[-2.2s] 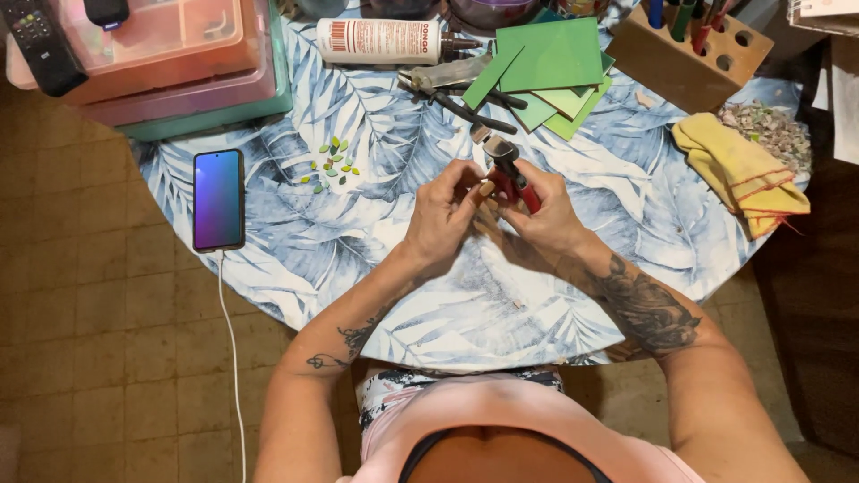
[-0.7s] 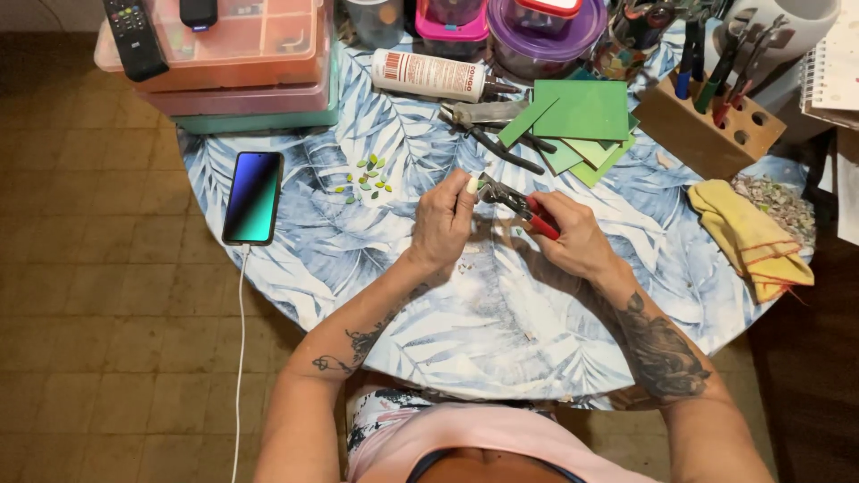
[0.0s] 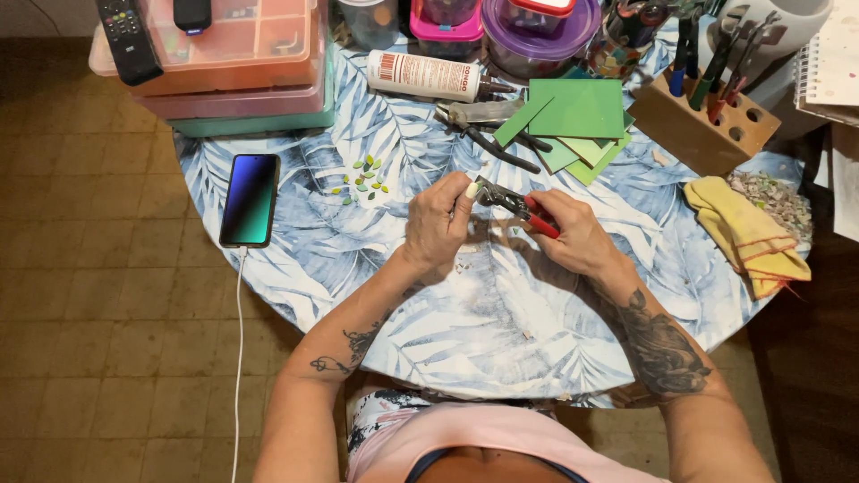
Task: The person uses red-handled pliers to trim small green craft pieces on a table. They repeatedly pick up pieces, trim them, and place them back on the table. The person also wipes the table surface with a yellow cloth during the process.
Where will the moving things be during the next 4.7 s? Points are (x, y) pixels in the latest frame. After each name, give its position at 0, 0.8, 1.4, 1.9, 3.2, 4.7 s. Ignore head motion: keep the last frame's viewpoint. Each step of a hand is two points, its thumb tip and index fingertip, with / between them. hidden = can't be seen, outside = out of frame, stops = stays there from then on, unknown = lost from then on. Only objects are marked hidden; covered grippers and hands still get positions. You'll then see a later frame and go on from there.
red-handled pliers: (517, 205) (518, 207) (518, 208) (516, 209) (519, 211) (515, 223)
left hand: (471, 186)/(468, 203) (472, 191)/(465, 200) (471, 190)/(469, 202) (471, 188)/(468, 203) (471, 193)/(467, 207) (462, 209)/(473, 211)

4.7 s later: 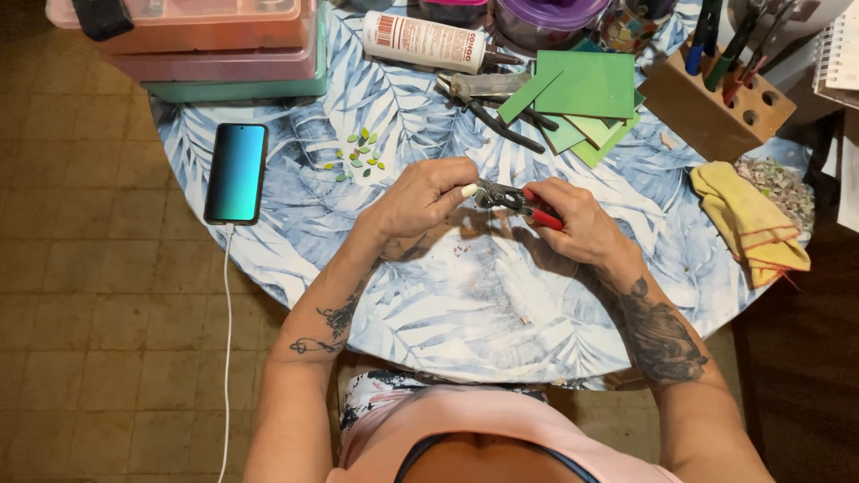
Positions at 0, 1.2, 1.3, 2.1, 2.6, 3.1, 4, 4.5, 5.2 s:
red-handled pliers: (519, 204) (519, 203) (519, 203) (522, 203) (560, 188) (565, 187) (553, 193) (556, 170) (520, 188)
small green leaf-shaped piece: hidden hidden hidden hidden (515, 198) (521, 200) (523, 208) (494, 182) (482, 173)
left hand: (466, 188)/(477, 191) (466, 189)/(475, 195) (467, 187)/(476, 194) (469, 181)/(479, 191) (509, 191)/(515, 207) (505, 189)/(521, 213) (519, 202)/(514, 214) (486, 171)/(490, 188) (472, 163)/(471, 179)
right hand: (537, 226)/(523, 192) (538, 229)/(523, 198) (539, 229)/(522, 196) (537, 225)/(524, 198) (514, 215)/(525, 196) (514, 213)/(534, 188) (526, 213)/(528, 192) (542, 196)/(543, 174) (537, 215)/(529, 185)

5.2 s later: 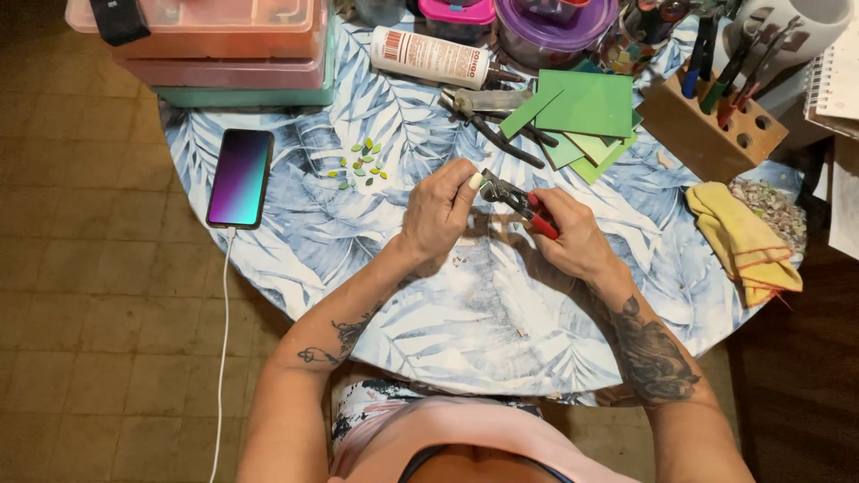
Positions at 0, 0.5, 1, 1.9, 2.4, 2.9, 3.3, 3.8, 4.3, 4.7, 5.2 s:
red-handled pliers: (519, 203) (519, 203) (519, 204) (518, 208) (518, 208) (518, 208) (559, 188) (581, 178) (582, 176) (585, 176) (568, 174)
small green leaf-shaped piece: (483, 186) hidden hidden (482, 190) (482, 190) (483, 190) (498, 199) (515, 208) (514, 207) hidden hidden
left hand: (474, 176)/(472, 191) (479, 178)/(476, 194) (478, 178)/(475, 195) (473, 181)/(474, 197) (472, 180)/(472, 196) (476, 183)/(474, 198) (492, 201)/(491, 211) (496, 229)/(514, 220) (494, 235)/(512, 223) (499, 202)/(504, 213) (322, 157)/(332, 152)

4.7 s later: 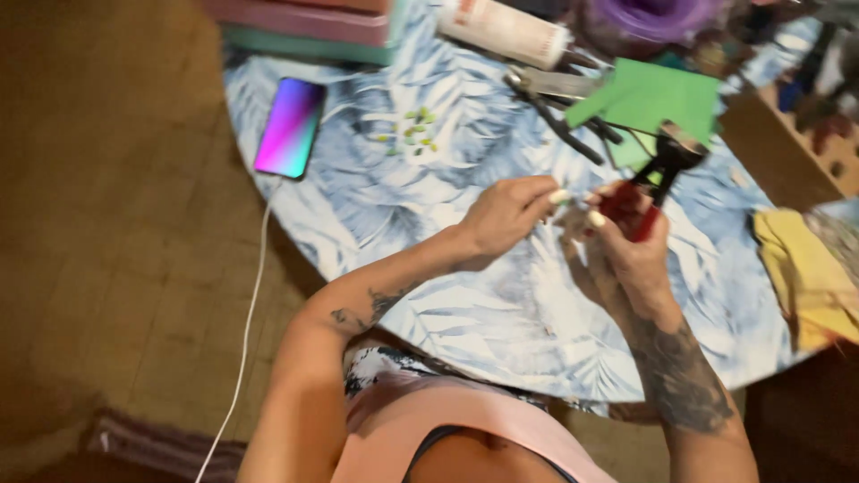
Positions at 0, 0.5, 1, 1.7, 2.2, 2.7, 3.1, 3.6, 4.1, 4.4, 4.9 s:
red-handled pliers: (655, 181) (636, 176) (647, 177) (645, 174) (566, 226) (376, 254) (344, 263) (342, 253) (352, 255) (361, 262) (381, 269)
yellow cloth: (811, 275) (811, 275) (811, 275) (811, 275) (811, 275) (797, 243) (575, 307) (431, 231) (566, 229) (507, 178) (668, 229)
left hand: (556, 194)/(558, 207) (375, 119)/(385, 115) (390, 116)/(381, 117) (392, 122)/(386, 123) (594, 311)/(580, 204) (393, 261)/(411, 249) (338, 267)/(370, 282) (326, 258)/(362, 276) (342, 272)/(370, 281) (355, 278)/(380, 285) (382, 284)/(404, 289)
right hand: (590, 213)/(603, 191) (582, 213)/(592, 193) (592, 212)/(599, 192) (591, 211)/(599, 191) (531, 284)/(606, 208) (766, 282)/(779, 240) (570, 327)/(562, 319) (408, 255)/(399, 234) (553, 235)/(560, 207) (494, 185)/(494, 158) (670, 246)/(652, 216)

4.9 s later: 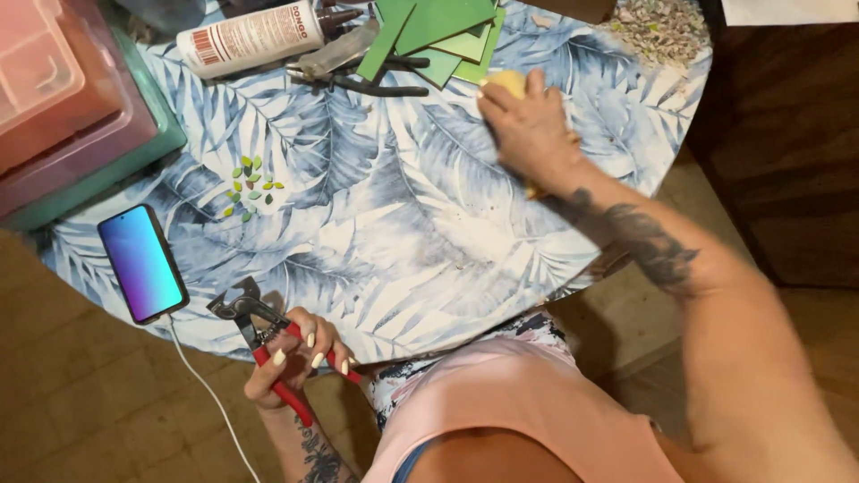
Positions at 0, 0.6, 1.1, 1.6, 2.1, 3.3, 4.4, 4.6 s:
red-handled pliers: (272, 342) (273, 338) (285, 327) (292, 292) (458, 140) (515, 62) (434, 89) (426, 105)
yellow cloth: (514, 107) (400, 308) (542, 122) (619, 42) (632, 70) stops
long green strip: (385, 40) (385, 40) (385, 40) (385, 40) (385, 40) hidden (290, 147) (289, 145)
left hand: (282, 355)/(310, 340) (286, 359)/(309, 343) (296, 342)/(319, 331) (312, 302)/(332, 298) (491, 177)/(443, 106) (423, 1)/outside (315, 151)/(270, 128) (322, 151)/(274, 132)
right hand: (521, 123)/(492, 107) (388, 335)/(369, 335) (528, 148)/(512, 130) (587, 64)/(571, 42) (409, 225)/(394, 139) (484, 106)/(478, 66) (450, 126)/(442, 110) (442, 139)/(427, 106)

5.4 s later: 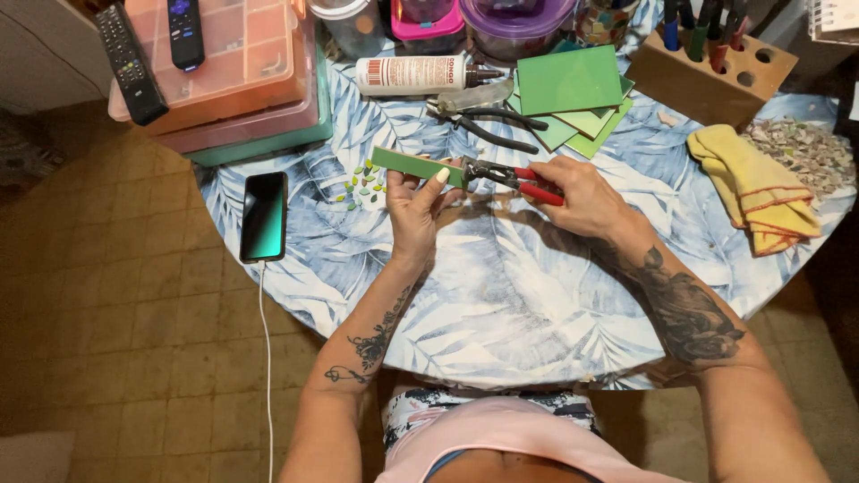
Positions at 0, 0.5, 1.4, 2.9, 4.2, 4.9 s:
red-handled pliers: (511, 178) (512, 181) (514, 181) (562, 135) (541, 154) (520, 173)
long green strip: (417, 166) (417, 167) (421, 171) (458, 153) (556, 81) (556, 81)
left hand: (445, 171)/(423, 158) (444, 173)/(422, 161) (436, 174)/(444, 163) (474, 180)/(479, 166) (465, 188)/(468, 167) (461, 181)/(456, 159)
right hand: (529, 202)/(527, 171) (528, 205)/(524, 175) (531, 203)/(527, 174) (573, 167)/(570, 143) (541, 178)/(535, 144) (536, 199)/(530, 168)

